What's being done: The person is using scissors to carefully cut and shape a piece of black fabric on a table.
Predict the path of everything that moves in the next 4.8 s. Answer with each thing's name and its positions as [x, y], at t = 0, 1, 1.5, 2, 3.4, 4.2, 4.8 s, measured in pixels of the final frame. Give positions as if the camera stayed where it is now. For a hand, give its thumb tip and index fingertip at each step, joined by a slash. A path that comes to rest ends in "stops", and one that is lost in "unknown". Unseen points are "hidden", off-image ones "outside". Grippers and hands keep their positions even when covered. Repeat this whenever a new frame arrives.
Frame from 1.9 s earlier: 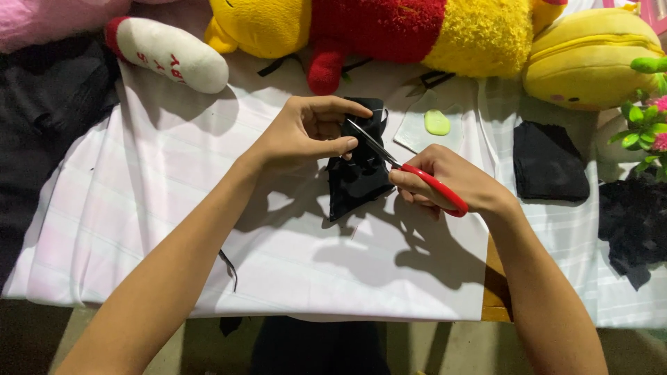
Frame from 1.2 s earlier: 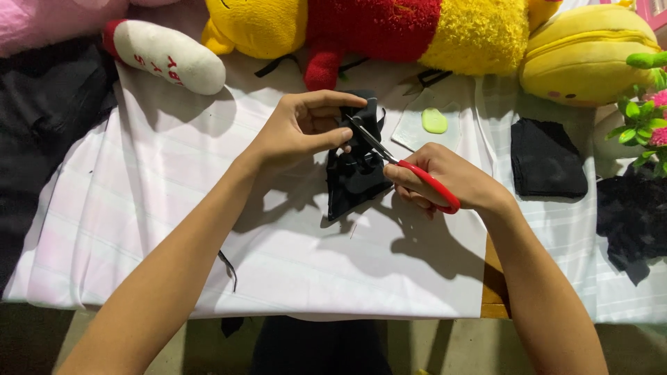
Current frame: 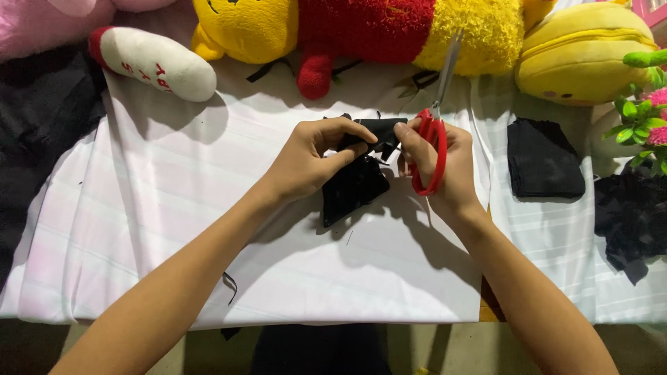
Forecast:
red-handled scissors: [432, 123] [412, 166] [410, 174] [410, 172] [411, 177] [409, 169] [415, 135]
left hand: [363, 149]/[375, 136] [351, 137]/[353, 105] [360, 157]/[368, 118] [358, 155]/[368, 120] [352, 159]/[368, 124] [342, 125]/[356, 100] [366, 153]/[370, 127]
right hand: [396, 125]/[397, 141] [395, 181]/[419, 202] [392, 192]/[418, 208] [392, 189]/[421, 208] [392, 196]/[424, 211] [389, 184]/[416, 208] [378, 142]/[380, 149]

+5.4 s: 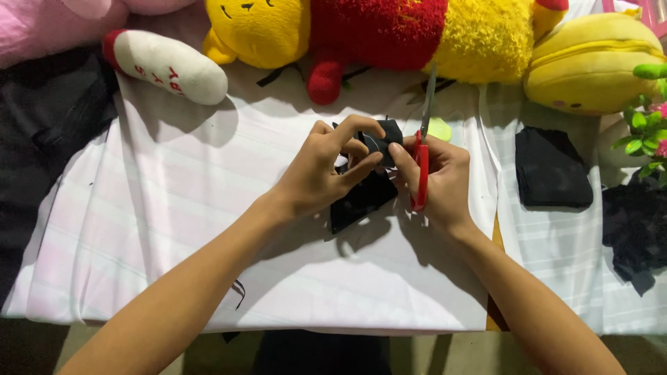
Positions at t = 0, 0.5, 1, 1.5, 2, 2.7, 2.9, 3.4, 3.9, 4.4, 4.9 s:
red-handled scissors: [422, 144] [421, 139] [431, 133] [411, 151] [407, 167] [403, 172] stops
folded black fabric: [365, 185] [361, 174] [362, 183] [356, 171] [357, 171] [358, 177] stops
left hand: [382, 158]/[383, 136] [365, 133]/[376, 122] [376, 152]/[387, 136] [342, 107]/[337, 82] [340, 108]/[337, 78] [357, 135]/[363, 100] [357, 137]/[363, 101] [355, 137]/[363, 98] [362, 140]/[368, 97] stops
right hand: [391, 146]/[388, 152] [385, 155]/[385, 157] [391, 145]/[394, 147] [388, 155]/[387, 175] [384, 170]/[405, 204] [379, 181]/[405, 206] [379, 181]/[405, 208] [378, 183]/[406, 211] stops

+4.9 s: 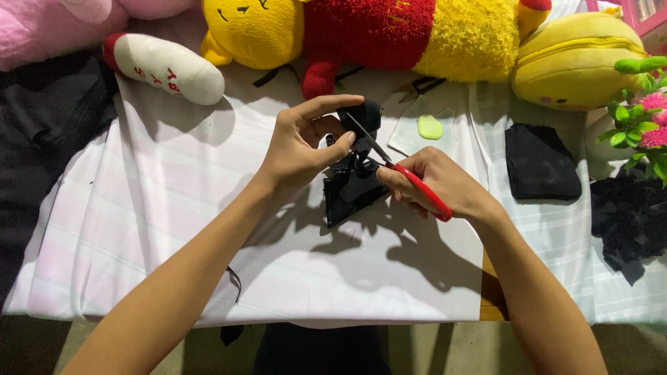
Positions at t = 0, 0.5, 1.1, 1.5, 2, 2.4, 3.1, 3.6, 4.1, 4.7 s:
red-handled scissors: [397, 169] [398, 169] [396, 167] [397, 169] [396, 169] [397, 170] [397, 171] [396, 172] [416, 138] [409, 135]
folded black fabric: [352, 175] [352, 176] [351, 177] [352, 179] [351, 180] [352, 180] [352, 180] [351, 183] [360, 187] [360, 187]
small black fabric cutout: hidden hidden hidden hidden hidden hidden hidden hidden [341, 136] [356, 152]
left hand: [357, 139]/[360, 97] [357, 145]/[363, 103] [356, 141]/[362, 97] [361, 146]/[365, 95] [362, 149]/[368, 96] [361, 150]/[369, 97] [362, 153]/[373, 101] [362, 158]/[372, 103] [353, 132]/[353, 100] [358, 129]/[359, 126]
right hand: [374, 176]/[402, 208] [373, 181]/[401, 210] [375, 176]/[401, 208] [377, 180]/[398, 210] [376, 179]/[399, 209] [375, 181]/[400, 209] [376, 180]/[401, 209] [378, 181]/[402, 210] [397, 130]/[381, 152] [371, 154]/[375, 146]

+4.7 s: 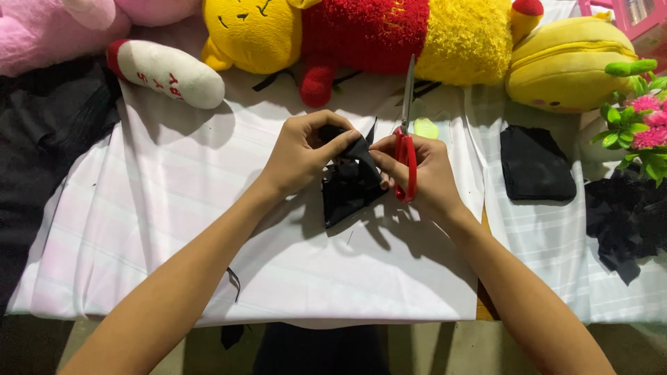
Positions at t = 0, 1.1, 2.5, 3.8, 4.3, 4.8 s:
small black fabric cutout: [352, 154] [377, 146] [560, 160] [561, 148] [563, 184] [582, 165]
left hand: [354, 132]/[355, 129] [371, 158]/[390, 110] [554, 156]/[564, 147] [590, 156]/[561, 157] [562, 192]/[572, 190] [582, 159]/[608, 151]
right hand: [367, 156]/[371, 149] [391, 149]/[391, 146] [585, 163]/[585, 151] [614, 162]/[577, 150] [587, 212]/[582, 189] [616, 166]/[614, 150]

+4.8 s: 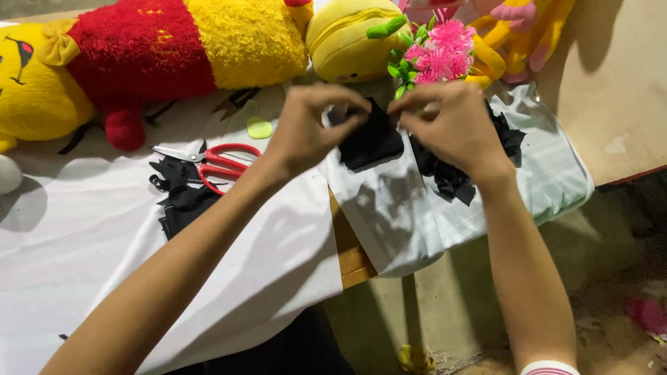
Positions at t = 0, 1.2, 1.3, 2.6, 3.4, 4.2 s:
folded black fabric: [183, 200] [183, 200] [183, 200] [183, 200] [187, 202] [142, 186]
small black fabric cutout: [372, 125] [365, 125] [364, 125] [346, 121] hidden hidden
left hand: [361, 121]/[372, 110] [363, 159]/[362, 154] [361, 158]/[361, 154] [359, 155]/[363, 146] [196, 200]/[196, 188] [154, 177]/[146, 156]
right hand: [396, 117]/[387, 105] [379, 139]/[380, 128] [377, 141]/[378, 130] [370, 138]/[370, 133] [229, 176]/[247, 171] [193, 171]/[195, 166]

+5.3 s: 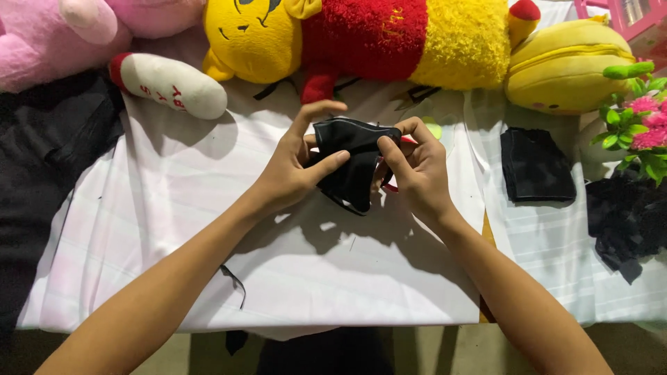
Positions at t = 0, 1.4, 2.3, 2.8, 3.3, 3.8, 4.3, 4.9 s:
red-handled scissors: [390, 179] [380, 154] [372, 173] [368, 174] stops
folded black fabric: [350, 159] [328, 162] [305, 147] [309, 154] [313, 157] [317, 162] stops
left hand: [349, 158]/[345, 107] [337, 135]/[335, 122] [307, 108]/[295, 97] [323, 123]/[310, 109] [327, 127]/[314, 112] [331, 131]/[318, 115] [332, 132]/[319, 117] [331, 132]/[321, 121]
right hand: [380, 141]/[384, 140] [381, 161]/[398, 149] [356, 173]/[364, 197] [352, 173]/[354, 198] [346, 174]/[344, 203] stops

